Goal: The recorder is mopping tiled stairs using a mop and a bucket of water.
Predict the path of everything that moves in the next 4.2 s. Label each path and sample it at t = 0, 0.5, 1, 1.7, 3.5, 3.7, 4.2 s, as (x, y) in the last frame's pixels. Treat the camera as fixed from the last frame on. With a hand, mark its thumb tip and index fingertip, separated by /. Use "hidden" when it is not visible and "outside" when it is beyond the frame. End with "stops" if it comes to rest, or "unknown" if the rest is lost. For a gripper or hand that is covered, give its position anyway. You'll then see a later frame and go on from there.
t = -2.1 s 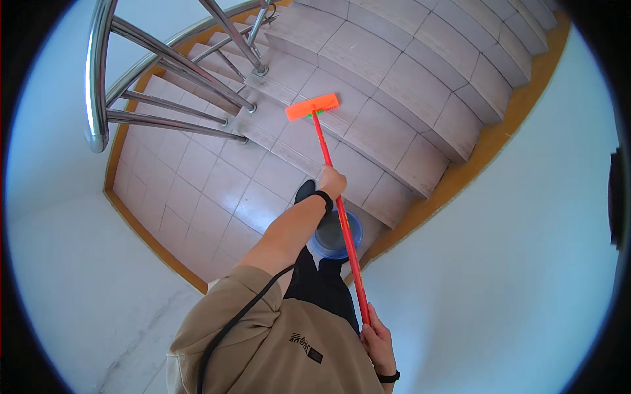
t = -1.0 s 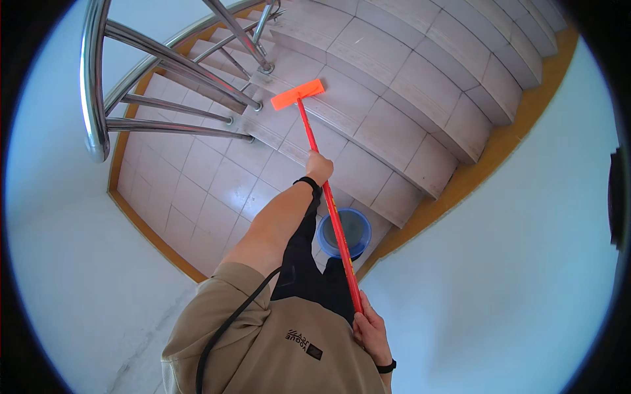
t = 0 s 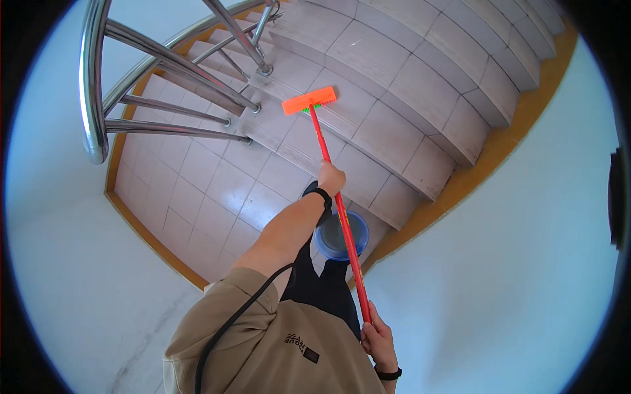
orange mop with red handle: (336, 191) (305, 161) (323, 200) (363, 228) (370, 244) (367, 238) (332, 194)
left hand: (335, 179)/(332, 178) (305, 139)/(303, 137) (323, 180)/(321, 179) (359, 207)/(350, 199) (366, 226)/(362, 224) (363, 220)/(358, 219) (335, 174)/(326, 169)
right hand: (366, 324)/(370, 304) (338, 287)/(343, 261) (359, 330)/(363, 309) (376, 354)/(378, 338) (370, 365)/(376, 348) (371, 359)/(377, 343) (370, 324)/(372, 304)

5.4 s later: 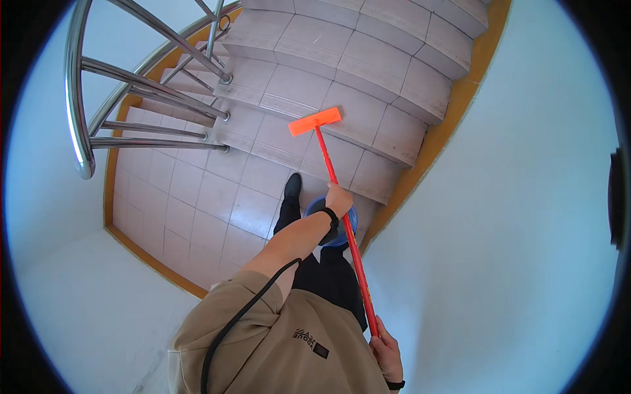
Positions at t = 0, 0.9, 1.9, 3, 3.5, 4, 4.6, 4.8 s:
orange mop with red handle: (343, 207) (294, 160) (344, 214) (284, 168) (306, 215) (279, 228) (217, 185) (218, 183)
left hand: (346, 198)/(342, 192) (291, 153)/(289, 153) (341, 198)/(336, 187) (290, 151)/(282, 149) (322, 195)/(319, 194) (283, 249)/(281, 252) (153, 227)/(169, 213) (145, 226)/(162, 213)
right hand: (374, 339)/(377, 322) (334, 270)/(337, 249) (372, 334)/(375, 316) (307, 286)/(314, 266) (287, 329)/(300, 309) (268, 303)/(272, 282) (239, 180)/(243, 167) (241, 179)/(245, 172)

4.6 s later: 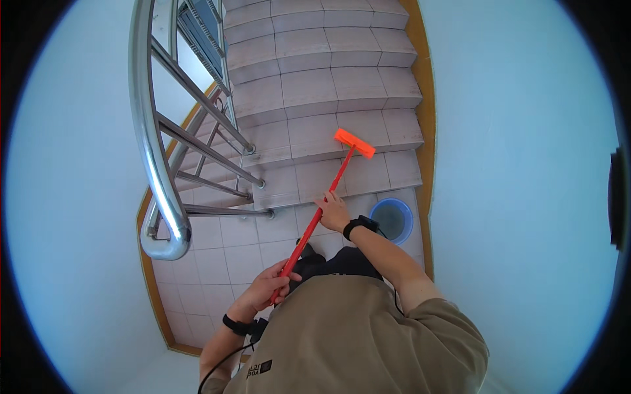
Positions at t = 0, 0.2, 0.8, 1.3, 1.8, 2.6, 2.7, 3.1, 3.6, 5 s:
orange mop with red handle: (318, 216) (316, 216) (335, 192) (363, 167) (373, 159) (339, 182) (348, 176) (379, 155) (362, 165) (376, 151)
left hand: (289, 278)/(294, 260) (278, 284)/(285, 266) (292, 255)/(298, 243) (333, 203)/(333, 197) (341, 191)/(343, 185) (294, 239)/(293, 224) (302, 231)/(301, 215) (346, 186)/(344, 175) (319, 205)/(320, 193) (343, 183)/(342, 172)
right hand: (323, 212)/(320, 199) (320, 213)/(320, 206) (326, 199)/(330, 197) (356, 174)/(358, 174) (370, 161)/(371, 161) (333, 189)/(336, 188) (339, 184)/(342, 183) (373, 161)/(375, 160) (355, 171)/(357, 170) (374, 156)/(375, 155)

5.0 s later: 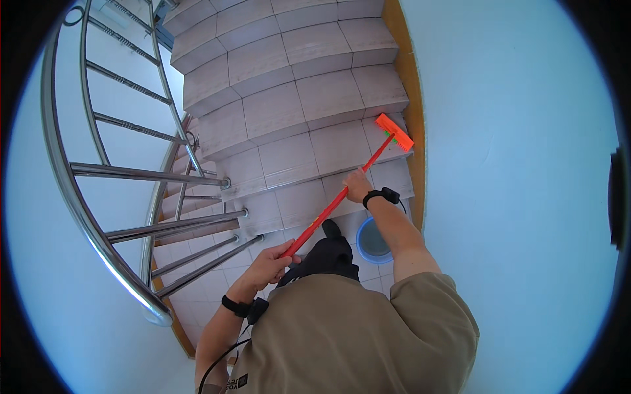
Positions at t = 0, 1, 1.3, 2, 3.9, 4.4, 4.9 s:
orange mop with red handle: (341, 197) (298, 237) (329, 215) (319, 226) (298, 239) (269, 258) (317, 217)
left hand: (290, 262)/(294, 242) (239, 313)/(243, 294) (271, 282)/(276, 263) (264, 297)/(268, 280) (247, 313)/(251, 298) (221, 334)/(223, 319) (263, 289)/(268, 272)
right hand: (347, 190)/(348, 188) (302, 233)/(305, 230) (334, 208)/(337, 206) (324, 219)/(328, 217) (305, 231)/(308, 228) (277, 251)/(279, 248) (324, 212)/(327, 209)

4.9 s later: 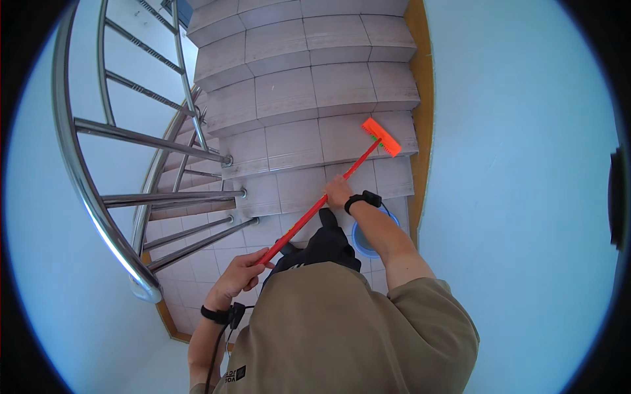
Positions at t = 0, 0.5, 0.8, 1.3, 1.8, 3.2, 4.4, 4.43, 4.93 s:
orange mop with red handle: (322, 201) (347, 186) (326, 204) (278, 236) (299, 223) (297, 225) (338, 182) (340, 182) (335, 192)
left hand: (262, 267)/(268, 251) (291, 247)/(296, 230) (263, 272)/(270, 256) (219, 308)/(224, 293) (236, 292)/(242, 277) (235, 296)/(240, 280) (277, 245)/(283, 231) (280, 243)/(286, 228) (274, 255)/(280, 240)
right hand: (327, 198)/(331, 196) (350, 181)/(353, 182) (329, 199)/(333, 199) (286, 231)/(290, 230) (304, 219)/(308, 217) (303, 221)/(307, 220) (338, 183)/(341, 183) (342, 181)/(345, 182) (338, 190)/(341, 190)

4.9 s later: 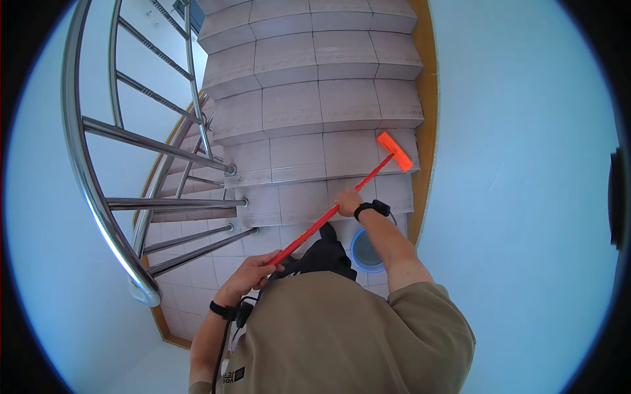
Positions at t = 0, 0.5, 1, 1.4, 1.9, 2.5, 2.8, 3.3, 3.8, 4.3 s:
orange mop with red handle: (335, 209) (274, 244) (267, 246) (300, 218) (337, 204) (286, 226) (259, 244) (250, 256) (296, 228) (330, 213)
left hand: (274, 268)/(280, 254) (215, 315)/(219, 302) (211, 316)/(215, 302) (243, 287)/(248, 272) (280, 267)/(286, 251) (236, 299)/(241, 285) (217, 320)/(220, 306) (206, 328)/(209, 315) (237, 297)/(243, 283) (270, 274)/(276, 258)
right hand: (338, 206)/(341, 206) (279, 243)/(282, 240) (274, 243)/(277, 241) (306, 214)/(309, 213) (341, 201)/(344, 201) (295, 221)/(297, 220) (269, 239)/(271, 237) (261, 251)/(263, 248) (303, 224)/(306, 222) (336, 210)/(339, 208)

